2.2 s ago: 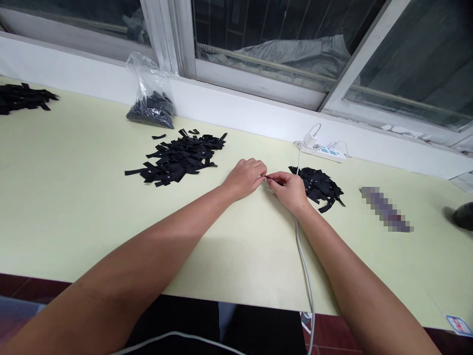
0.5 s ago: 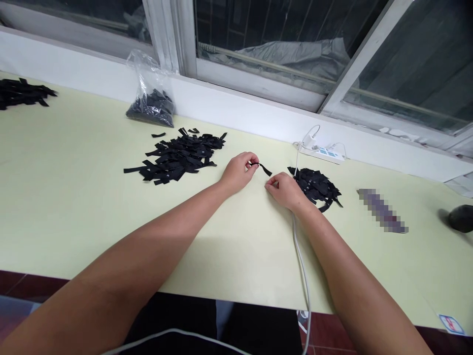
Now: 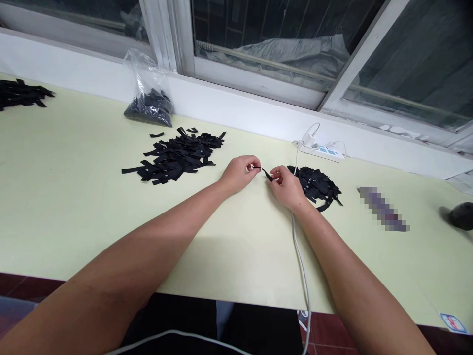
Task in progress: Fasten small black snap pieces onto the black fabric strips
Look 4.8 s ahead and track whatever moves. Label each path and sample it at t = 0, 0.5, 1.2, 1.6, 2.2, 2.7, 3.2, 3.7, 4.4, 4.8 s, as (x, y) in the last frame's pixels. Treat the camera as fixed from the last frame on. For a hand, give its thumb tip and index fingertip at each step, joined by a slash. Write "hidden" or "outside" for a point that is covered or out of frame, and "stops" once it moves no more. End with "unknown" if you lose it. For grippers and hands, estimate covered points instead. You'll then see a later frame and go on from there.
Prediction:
black fabric strip: (265, 173) (269, 185) (264, 184) (263, 185) (265, 186) (265, 185) (266, 187) (264, 179) (274, 174) (314, 172)
left hand: (259, 170)/(260, 170) (262, 179)/(264, 180) (261, 179)/(264, 178) (260, 180)/(263, 179) (260, 179)/(262, 182) (260, 180)/(262, 180) (259, 181)/(261, 184) (258, 178)/(265, 179) (265, 185)/(266, 174) (265, 182)/(266, 175)
right hand: (271, 181)/(271, 174) (268, 176)/(271, 173) (267, 180)/(268, 174) (266, 183)/(267, 176) (265, 182)/(268, 176) (265, 182)/(267, 178) (265, 184)/(266, 180) (259, 187)/(262, 173) (269, 174)/(270, 176) (312, 175)/(314, 178)

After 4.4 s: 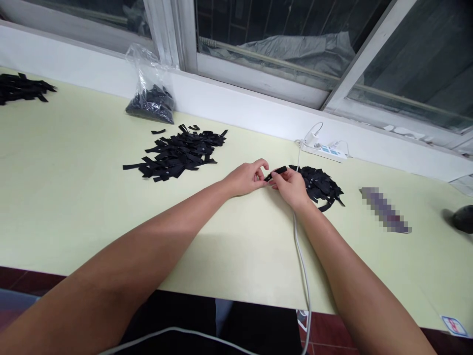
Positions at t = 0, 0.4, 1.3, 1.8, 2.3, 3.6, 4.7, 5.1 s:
black fabric strip: (276, 173) (316, 171) hidden hidden hidden hidden hidden hidden
left hand: (266, 184)/(268, 173) (267, 181)/(267, 174) (250, 165)/(253, 172) (235, 160)/(227, 152) (238, 162)/(232, 156) (259, 175)/(259, 179) (263, 181)/(265, 183) (264, 178)/(266, 180)
right hand: (271, 173)/(271, 174) (313, 175)/(315, 177) (283, 174)/(281, 171) (282, 176)/(279, 174) (280, 177)/(278, 175) (269, 184)/(266, 175) (271, 183)/(265, 178) (272, 179)/(272, 171)

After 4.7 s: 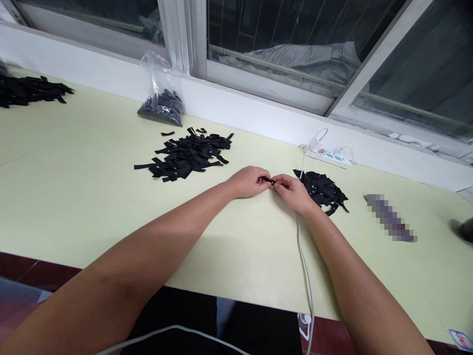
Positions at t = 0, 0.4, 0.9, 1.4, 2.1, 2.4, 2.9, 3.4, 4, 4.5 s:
left hand: (269, 184)/(270, 186) (269, 181)/(271, 184) (270, 182)/(272, 184) (270, 185)/(272, 188) (268, 186)/(270, 193) (270, 186)/(274, 193) (274, 179)/(273, 187) (272, 177)/(273, 179) (272, 172)/(272, 175) (262, 161)/(261, 166)
right hand: (276, 186)/(270, 182) (277, 182)/(278, 175) (273, 184)/(271, 182) stops

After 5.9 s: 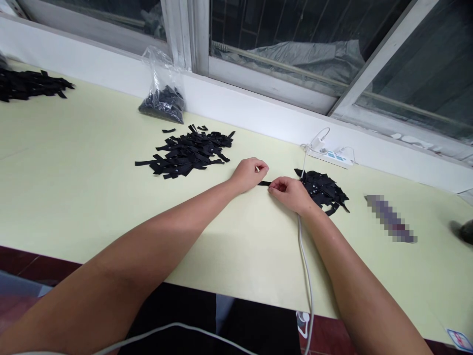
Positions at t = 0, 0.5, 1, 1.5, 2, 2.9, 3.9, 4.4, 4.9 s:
left hand: (266, 169)/(268, 172) (266, 173)/(269, 174) (265, 171)/(267, 175) (265, 171)/(266, 175) (265, 172)/(266, 176) (265, 183)/(263, 183) (266, 182)/(267, 183) (268, 181)/(269, 182) (269, 181)/(271, 180)
right hand: (273, 191)/(270, 191) (274, 190)/(273, 191) (274, 190)/(274, 191) (279, 184)/(278, 186) (277, 188)/(274, 189) (276, 187)/(274, 187) (275, 188)/(275, 188) (276, 184)/(272, 180) (276, 182)/(273, 182)

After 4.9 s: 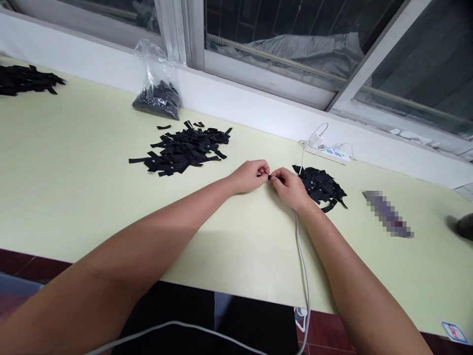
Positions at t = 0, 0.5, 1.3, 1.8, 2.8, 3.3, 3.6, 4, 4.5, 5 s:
right hand: (273, 179)/(271, 179) (273, 179)/(270, 178) (273, 174)/(271, 175) (272, 176)/(270, 177) (272, 175)/(271, 174) (274, 175)/(273, 175) (278, 172)/(278, 173) stops

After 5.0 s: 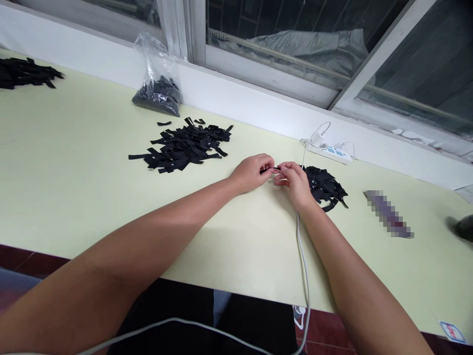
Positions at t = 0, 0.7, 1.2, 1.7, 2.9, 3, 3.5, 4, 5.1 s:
left hand: (271, 171)/(273, 173) (271, 172)/(273, 174) (261, 168)/(262, 167) (263, 173)/(262, 176) (264, 174)/(265, 176) (264, 174)/(266, 177) (271, 172)/(269, 170) (271, 172)/(269, 171) (270, 174)/(268, 177)
right hand: (281, 167)/(280, 168) (278, 170)/(279, 170) (285, 166)/(287, 168) (282, 168)/(285, 169) (280, 169)/(281, 170) (279, 169)/(280, 170) (275, 172)/(277, 168) (274, 172)/(276, 169) (272, 175)/(275, 172)

